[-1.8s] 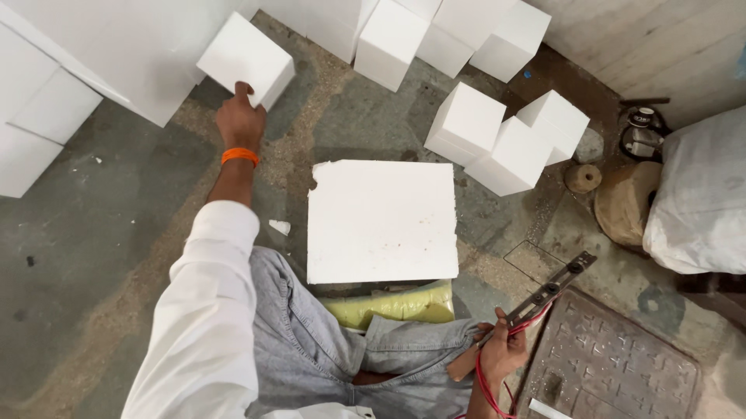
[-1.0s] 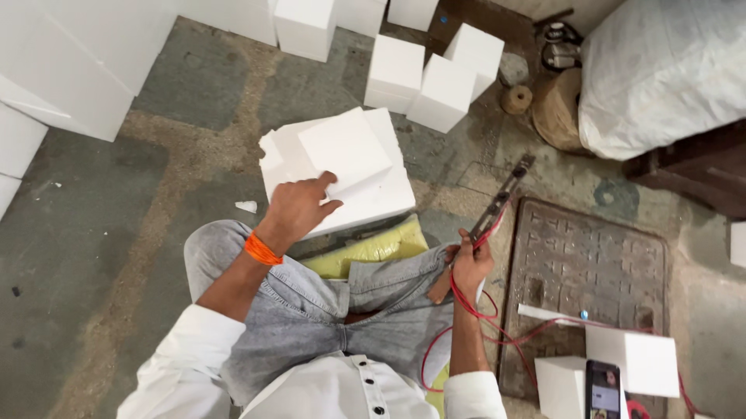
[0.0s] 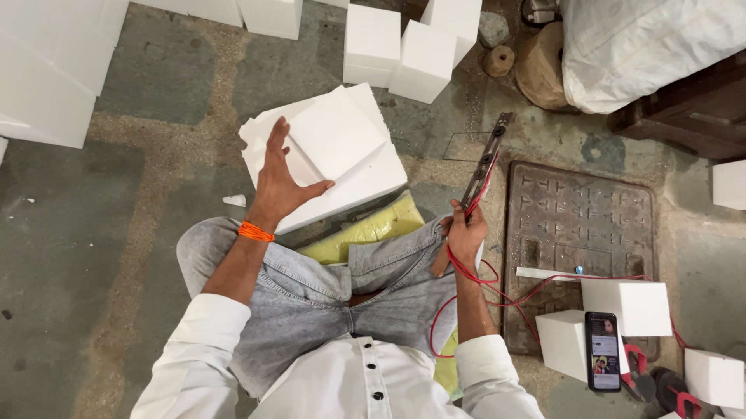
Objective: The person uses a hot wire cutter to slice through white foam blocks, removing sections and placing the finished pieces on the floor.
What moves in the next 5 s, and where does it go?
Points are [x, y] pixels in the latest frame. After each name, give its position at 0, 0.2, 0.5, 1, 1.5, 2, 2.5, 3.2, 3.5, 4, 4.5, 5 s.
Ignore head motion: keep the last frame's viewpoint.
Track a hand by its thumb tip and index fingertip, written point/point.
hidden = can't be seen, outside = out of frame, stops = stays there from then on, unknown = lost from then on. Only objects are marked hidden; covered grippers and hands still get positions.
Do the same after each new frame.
hot wire cutter with red cable: [477, 184] [466, 181] [458, 163] [467, 163] stops

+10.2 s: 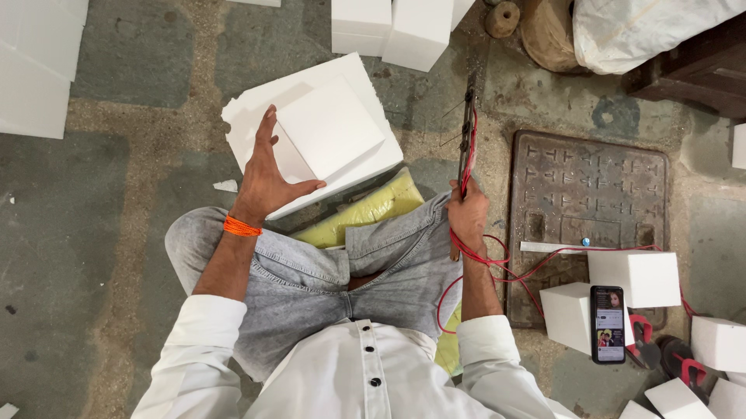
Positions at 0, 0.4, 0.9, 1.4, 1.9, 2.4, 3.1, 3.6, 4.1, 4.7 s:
hot wire cutter with red cable: [465, 147] [464, 147] [456, 152] [398, 143] [391, 144] [380, 150] [363, 159] [350, 159] [352, 168] [337, 175]
white foam block: [329, 129] [328, 129] [334, 131] [332, 130] [333, 130] [333, 130] [331, 133] [329, 131] [343, 134] [338, 138]
left hand: [323, 188]/[269, 107] [323, 189]/[269, 107] [322, 186]/[272, 109] [322, 187]/[269, 109] [323, 186]/[270, 109] [324, 187]/[270, 109] [323, 187]/[272, 111] [321, 184]/[270, 107] [333, 187]/[285, 111] [330, 187]/[279, 111]
right hand: [458, 188]/[454, 182] [457, 187]/[454, 181] [448, 188]/[445, 180] [411, 193]/[407, 185] [406, 193]/[402, 180] [397, 201]/[393, 182] [382, 210]/[378, 195] [372, 215]/[370, 200] [372, 223]/[368, 209] [362, 231]/[357, 215]

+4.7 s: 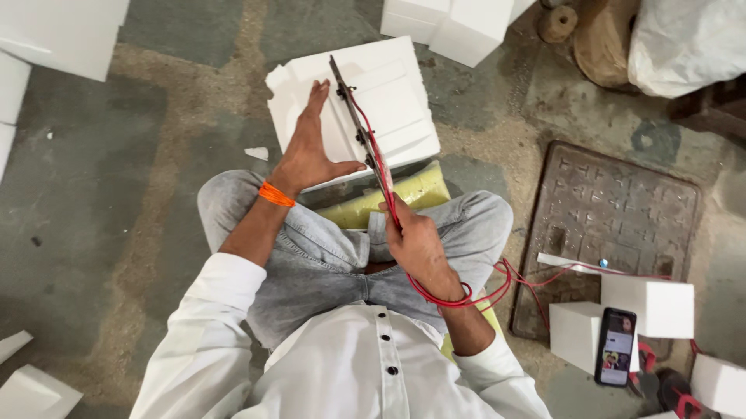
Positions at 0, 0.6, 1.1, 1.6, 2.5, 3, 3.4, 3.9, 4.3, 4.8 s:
hot wire cutter with red cable: [372, 157] [360, 146] [479, 76] [533, 105] [534, 160] [546, 158] [545, 150] [541, 151] [528, 152] [502, 145]
white foam block: [414, 16] [414, 16] [414, 16] [414, 16] [414, 16] [414, 16] [414, 16] outside [372, 71] [369, 113]
small white foam core piece: hidden hidden [315, 137] [192, 43] hidden hidden hidden hidden hidden hidden
left hand: [361, 169]/[321, 85] [319, 145]/[235, 81] [307, 181]/[277, 116] [200, 110]/[203, 88] [349, 157]/[343, 127] unknown
right hand: [389, 217]/[386, 201] [375, 215]/[367, 200] [439, 125]/[444, 110] [486, 147]/[490, 132] [506, 182]/[505, 174] [513, 183]/[511, 174] [514, 171]/[513, 170] [513, 170]/[511, 168] [504, 179]/[503, 175] [493, 184]/[493, 173]

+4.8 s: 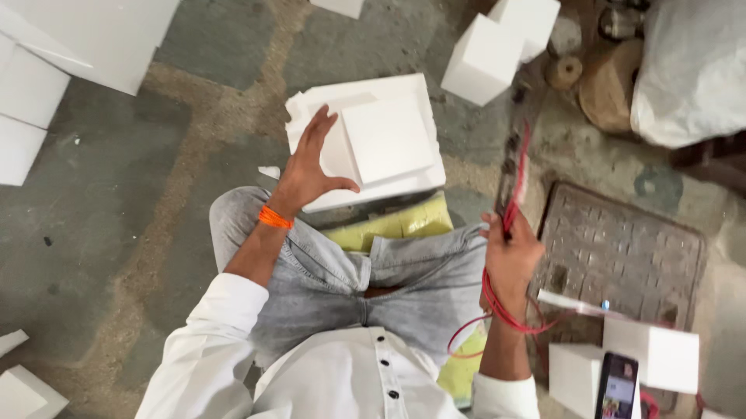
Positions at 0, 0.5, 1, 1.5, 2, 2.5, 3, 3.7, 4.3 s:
hot wire cutter with red cable: [511, 180] [447, 164] [440, 164] [425, 166] [412, 169] [400, 172] [388, 176] [375, 180] [364, 182]
right hand: [499, 216]/[500, 206] [448, 208]/[454, 198] [443, 210]/[448, 201] [430, 214]/[434, 198] [418, 219]/[422, 205] [408, 224]/[411, 210] [397, 227]/[400, 210] [384, 233]/[385, 216] [376, 237]/[378, 219]

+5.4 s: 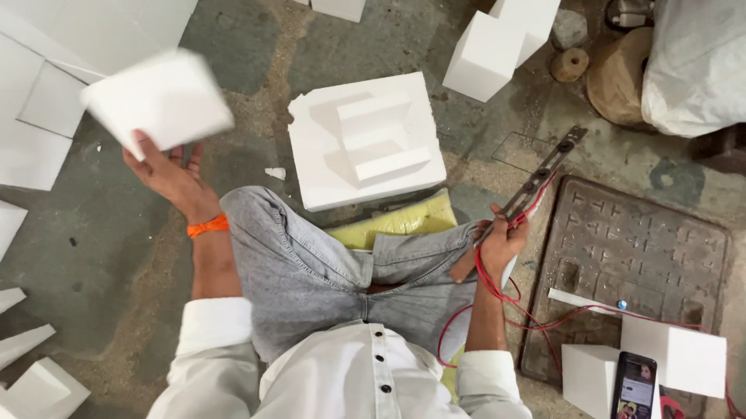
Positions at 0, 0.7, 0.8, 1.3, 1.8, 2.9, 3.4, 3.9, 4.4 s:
hot wire cutter with red cable: [525, 196] [528, 198] [528, 197] [514, 197] [536, 188] [529, 183] [511, 188] [462, 149] [429, 148]
white foam block: [382, 140] [382, 140] [382, 140] [19, 152] hidden hidden hidden hidden hidden
white foam block: [483, 57] [483, 57] [483, 57] [483, 57] [483, 57] [460, 59] [359, 129] [364, 127] [367, 130]
left hand: [187, 136]/[156, 118] [452, 203]/[450, 162] [402, 186]/[395, 142] [42, 212]/[55, 178] [392, 69]/[385, 42] [425, 108]/[418, 80] [349, 183]/[335, 152] [339, 181]/[305, 99] [348, 182]/[318, 107]
right hand: [500, 221]/[505, 214] [504, 217]/[511, 209] [503, 216]/[510, 208] [493, 216]/[500, 207] [507, 207]/[505, 198] [501, 200]/[498, 195] [489, 207]/[479, 204] [461, 198]/[461, 186] [435, 193]/[435, 184]

